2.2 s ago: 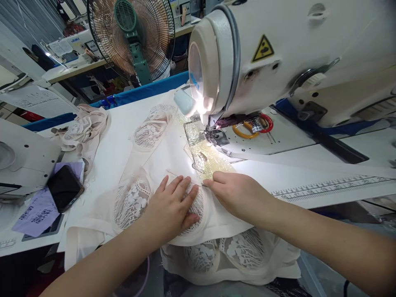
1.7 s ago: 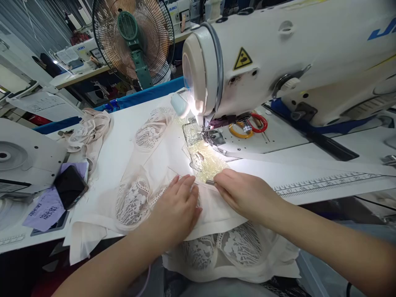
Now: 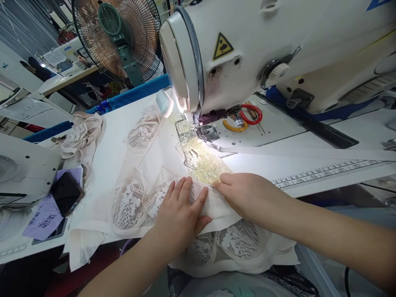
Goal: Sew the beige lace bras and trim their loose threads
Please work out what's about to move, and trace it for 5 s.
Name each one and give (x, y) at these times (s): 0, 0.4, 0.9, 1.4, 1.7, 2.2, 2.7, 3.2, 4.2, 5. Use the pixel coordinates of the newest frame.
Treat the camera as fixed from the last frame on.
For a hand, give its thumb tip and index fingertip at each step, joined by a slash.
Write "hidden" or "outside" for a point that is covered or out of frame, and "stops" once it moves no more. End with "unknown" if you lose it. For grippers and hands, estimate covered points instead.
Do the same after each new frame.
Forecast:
beige lace bra: (153, 206) (150, 207) (142, 211) (143, 212) (144, 212) (144, 211) (146, 211) (148, 209) (151, 208) (151, 207)
small metal blade: (213, 186) (218, 183) (210, 186) (194, 188) (211, 188) (201, 189) (206, 189) (210, 189) (221, 190) hidden
left hand: (209, 217)/(206, 190) (201, 212)/(200, 189) (209, 217)/(202, 193) (215, 222)/(205, 194) (216, 220)/(206, 194) (215, 219)/(205, 194) (223, 221)/(208, 195) (234, 223)/(220, 195) (246, 222)/(232, 195) (240, 223)/(235, 194)
right hand: (231, 193)/(224, 198) (227, 188)/(230, 198) (219, 190)/(215, 193) (204, 192)/(201, 194) (226, 192)/(219, 197) (214, 192)/(209, 195) (230, 187)/(225, 192) (224, 191)/(222, 196) (232, 192)/(230, 195) (256, 190)/(250, 195)

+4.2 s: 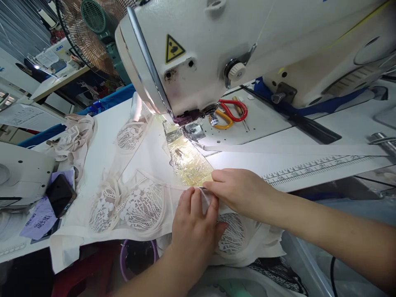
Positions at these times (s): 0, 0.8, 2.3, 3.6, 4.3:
beige lace bra: (134, 209) (134, 208) (139, 205) (133, 212) (141, 204)
small metal blade: (204, 189) hidden (231, 188) hidden hidden
left hand: (226, 219)/(214, 194) (222, 220)/(217, 193) (239, 216)/(234, 191) (204, 239)/(202, 216) (213, 237)/(209, 209)
right hand: (214, 191)/(212, 194) (236, 189)/(232, 193) (245, 188)/(237, 191) (211, 187)/(213, 195) (207, 159)/(215, 163)

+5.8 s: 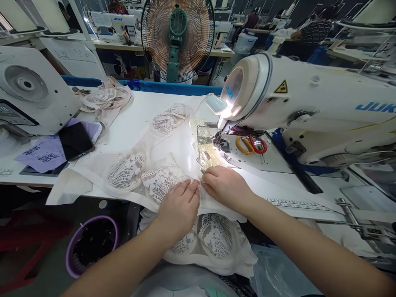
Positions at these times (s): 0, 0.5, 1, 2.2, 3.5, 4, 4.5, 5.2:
beige lace bra: (152, 182) (152, 182) (153, 183) (153, 182) (167, 172) (167, 169) (168, 170) (161, 169)
small metal blade: hidden hidden (210, 169) (217, 180) hidden hidden hidden hidden
strip of pale elastic: hidden hidden hidden hidden hidden (266, 180) (246, 172) (232, 175)
left hand: (198, 201)/(200, 189) (198, 201)/(200, 190) (200, 201)/(202, 190) (207, 207)/(206, 186) (196, 212)/(210, 191) (198, 195)/(208, 176) (236, 220)/(242, 204) (236, 222)/(241, 205)
right hand: (205, 180)/(210, 184) (211, 170)/(212, 176) (214, 174)/(211, 180) (226, 184)/(216, 178) unknown

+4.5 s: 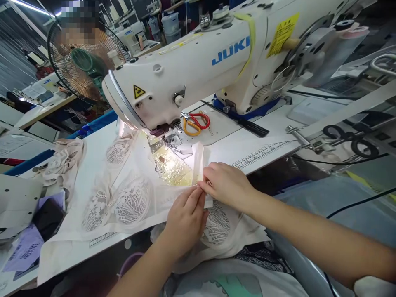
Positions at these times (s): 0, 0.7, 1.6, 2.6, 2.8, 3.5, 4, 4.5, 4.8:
beige lace bra: (123, 208) (120, 208) (121, 205) (120, 207) (120, 207) (121, 210) (122, 208) (146, 184) (143, 184)
small metal blade: hidden hidden (208, 181) hidden hidden hidden (236, 146) (224, 137) (216, 132)
strip of pale elastic: (198, 161) (189, 169) (183, 167) (182, 166) (183, 167) hidden hidden hidden hidden
left hand: (206, 211)/(206, 192) (208, 212)/(207, 193) (211, 209)/(208, 189) (210, 210)/(207, 189) (210, 211)/(207, 189) (217, 223)/(211, 194) (154, 213)/(145, 194) (176, 204)/(169, 179) (160, 191)/(160, 179)
right hand: (202, 180)/(210, 182) (204, 170)/(204, 173) (213, 182)/(214, 187) (218, 178)/(208, 175) (203, 180)/(208, 182) unknown

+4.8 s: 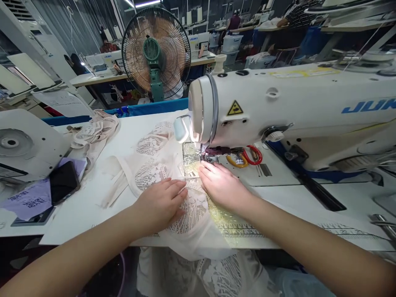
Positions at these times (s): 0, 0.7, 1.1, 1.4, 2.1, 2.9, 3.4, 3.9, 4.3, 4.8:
beige lace bra: (166, 191) (168, 183) (170, 178) (171, 178) (171, 178) (172, 177) (173, 176) (175, 171) (174, 163) (178, 157)
left hand: (184, 210)/(186, 194) (200, 201)/(201, 177) (204, 191)/(203, 170) (204, 191)/(203, 169) (207, 188)/(203, 170) (205, 184)/(201, 167) (186, 206)/(191, 182) (173, 178)/(172, 164) (168, 158)/(173, 154) (180, 158)/(184, 160)
right hand: (206, 181)/(197, 174) (209, 220)/(202, 207) (212, 206)/(205, 194) (216, 218)/(207, 207) (218, 217)/(211, 206) (216, 210)/(211, 200) (215, 207)/(209, 198) (212, 198)/(211, 198) (208, 197)/(208, 193) (203, 197)/(205, 192)

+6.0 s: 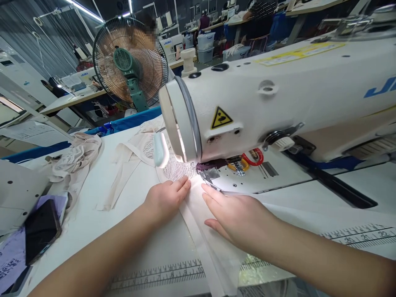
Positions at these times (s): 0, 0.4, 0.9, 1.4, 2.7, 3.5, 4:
left hand: (176, 195)/(189, 182) (205, 213)/(201, 195) (212, 214)/(203, 187) (196, 207)/(189, 190) (202, 218)/(204, 196) (205, 220)/(210, 211) (205, 214)/(209, 208)
right hand: (210, 217)/(205, 197) (241, 216)/(231, 222) (242, 218)/(232, 223) (239, 224)/(227, 223) stops

